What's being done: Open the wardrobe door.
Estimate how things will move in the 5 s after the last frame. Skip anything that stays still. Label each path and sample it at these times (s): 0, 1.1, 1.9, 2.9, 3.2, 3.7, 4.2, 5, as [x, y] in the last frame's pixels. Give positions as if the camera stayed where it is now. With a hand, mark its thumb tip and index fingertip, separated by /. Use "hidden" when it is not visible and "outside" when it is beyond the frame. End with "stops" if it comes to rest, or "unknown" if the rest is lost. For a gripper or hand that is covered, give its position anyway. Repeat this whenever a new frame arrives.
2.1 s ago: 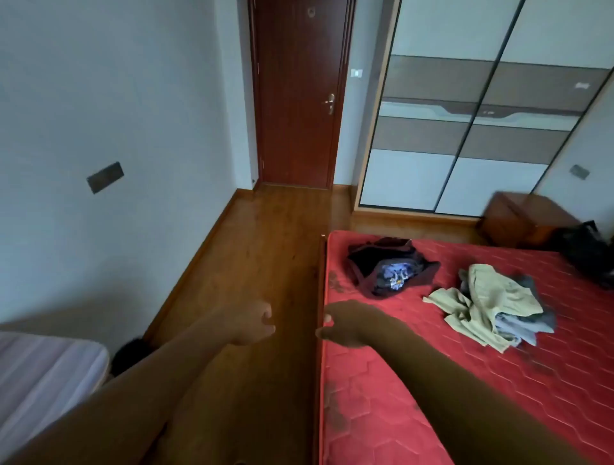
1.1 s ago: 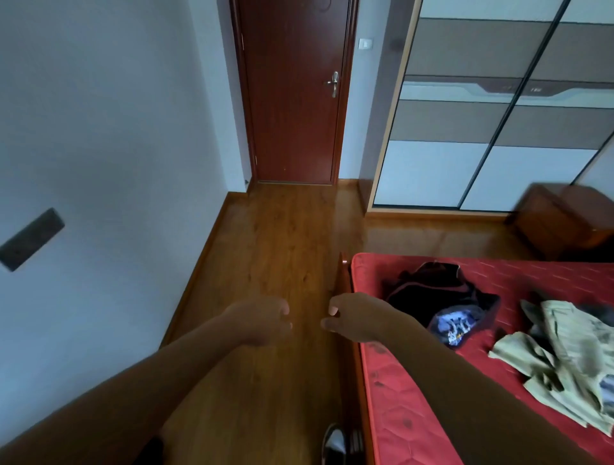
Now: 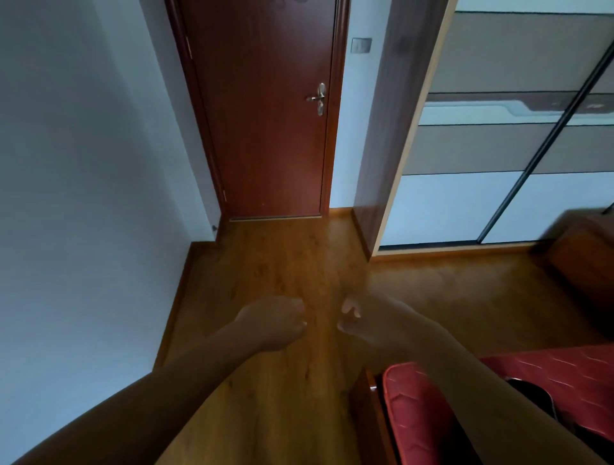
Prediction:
white and taupe sliding wardrobe door: [508, 75] [508, 75] [508, 75] [508, 75] [508, 75] [493, 73] [499, 73] [555, 66]
left hand: [305, 319]/[297, 320] [418, 160]/[420, 160] [499, 145]/[496, 145] [460, 117]/[450, 117] [448, 112]/[437, 108] [435, 109]/[417, 103] [442, 113]/[424, 103] [499, 108]/[498, 88]
right hand: [338, 322]/[342, 312] [436, 171]/[439, 169] [513, 154]/[514, 156] [476, 116]/[474, 118] [469, 112]/[463, 112] [466, 114]/[460, 113] [474, 114]/[468, 113] [506, 116]/[503, 117]

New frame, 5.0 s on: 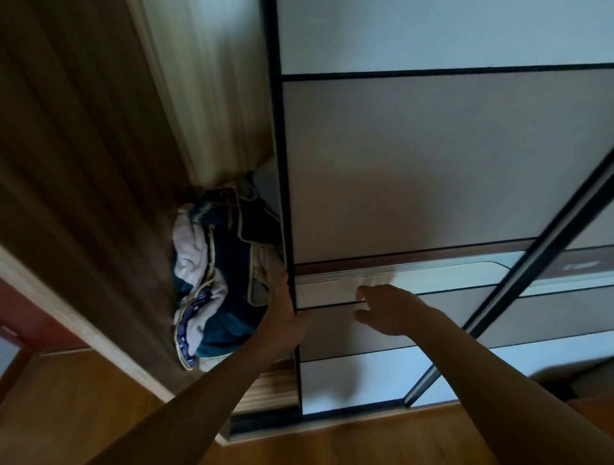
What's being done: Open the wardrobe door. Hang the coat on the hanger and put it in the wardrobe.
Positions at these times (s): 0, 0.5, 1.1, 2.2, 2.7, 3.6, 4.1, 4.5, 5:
white and taupe sliding wardrobe door: [460, 197] [524, 188] [540, 184] [563, 170] hidden hidden hidden hidden hidden
left hand: [323, 306]/[307, 264] [436, 287]/[435, 250] [495, 282]/[514, 248] [384, 314]/[382, 303] outside unknown
right hand: [355, 310]/[360, 299] [422, 300]/[424, 285] [507, 297]/[508, 292] [422, 304]/[420, 294] outside/[216, 441] unknown

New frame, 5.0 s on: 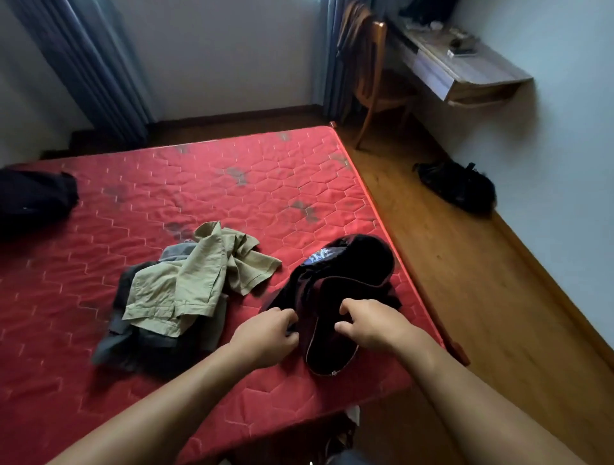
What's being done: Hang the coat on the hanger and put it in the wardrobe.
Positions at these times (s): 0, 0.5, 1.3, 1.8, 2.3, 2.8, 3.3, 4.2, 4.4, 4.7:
maroon coat with black lining: [338, 295] [338, 295] [336, 293] [340, 280] [326, 272] [250, 276] [172, 256] outside outside hidden
left hand: [297, 331]/[296, 321] [334, 288]/[328, 279] [305, 303]/[306, 290] [330, 268]/[321, 267] [299, 233]/[301, 230] [192, 197]/[201, 196] [15, 201]/outside unknown
right hand: [335, 323]/[343, 314] [370, 290]/[374, 286] [344, 295]/[343, 286] [340, 277]/[336, 258] [327, 238]/[310, 230] [274, 253]/[275, 254] [170, 175]/[184, 158] outside outside unknown

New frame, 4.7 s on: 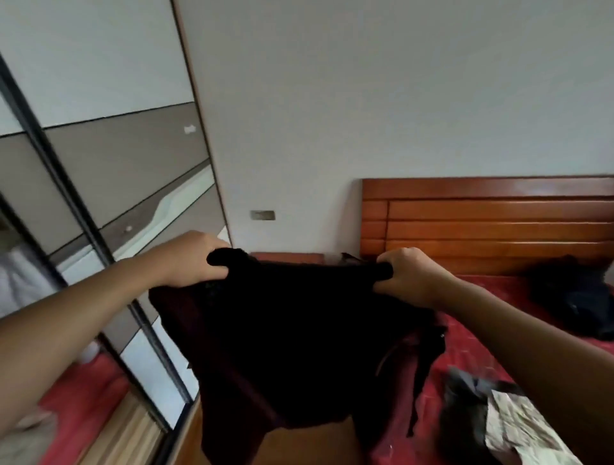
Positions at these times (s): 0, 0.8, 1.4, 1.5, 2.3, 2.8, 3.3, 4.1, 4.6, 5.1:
maroon coat with black lining: [302, 345] outside outside outside outside outside outside outside stops
left hand: [226, 273]/[226, 270] outside outside outside unknown
right hand: [372, 286]/[383, 286] outside/[14, 290] outside outside outside outside outside outside outside outside

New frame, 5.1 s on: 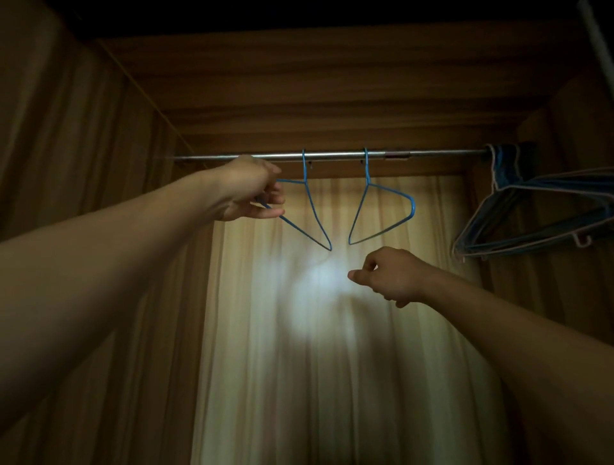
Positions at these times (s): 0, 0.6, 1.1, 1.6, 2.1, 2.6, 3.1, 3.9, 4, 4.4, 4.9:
blue wire hanger: [297, 203] [282, 192] [274, 299] [319, 458] outside outside outside [396, 443] [387, 452] outside outside
left hand: [275, 181]/[284, 174] [257, 179]/[278, 178] [239, 305]/[263, 306] outside outside outside outside [283, 368]/[292, 374] [299, 371]/[309, 376] outside/[328, 441] outside
right hand: [349, 271]/[369, 282] [329, 261]/[345, 277] [292, 266]/[303, 287] [317, 408]/[337, 386] outside/[346, 450] outside outside [379, 384]/[404, 410] [366, 387]/[389, 412] outside outside

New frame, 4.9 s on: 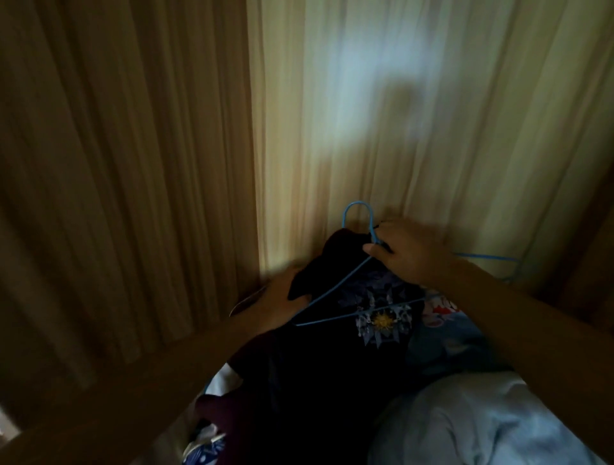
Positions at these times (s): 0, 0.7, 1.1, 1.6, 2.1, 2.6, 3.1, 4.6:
maroon coat with black lining: [321, 360] [328, 253] [367, 255] [337, 333] [330, 352] [351, 343] [367, 334] [362, 324]
blue wire hanger: [389, 278] [474, 145] [481, 141] [361, 257] [334, 274] [305, 271] [318, 267] [366, 251]
left hand: [310, 300]/[305, 272] [294, 84]/[306, 70] [313, 97]/[313, 77] [346, 205]/[346, 196] [337, 233]/[329, 216] [294, 242]/[292, 220] [309, 235]/[305, 220] [375, 203]/[378, 204]
right hand: [362, 245]/[385, 253] [457, 75]/[487, 68] [463, 72]/[497, 66] [349, 197]/[361, 216] [358, 216]/[360, 220] [401, 285]/[421, 244] [423, 222]/[430, 219] [435, 166]/[461, 186]

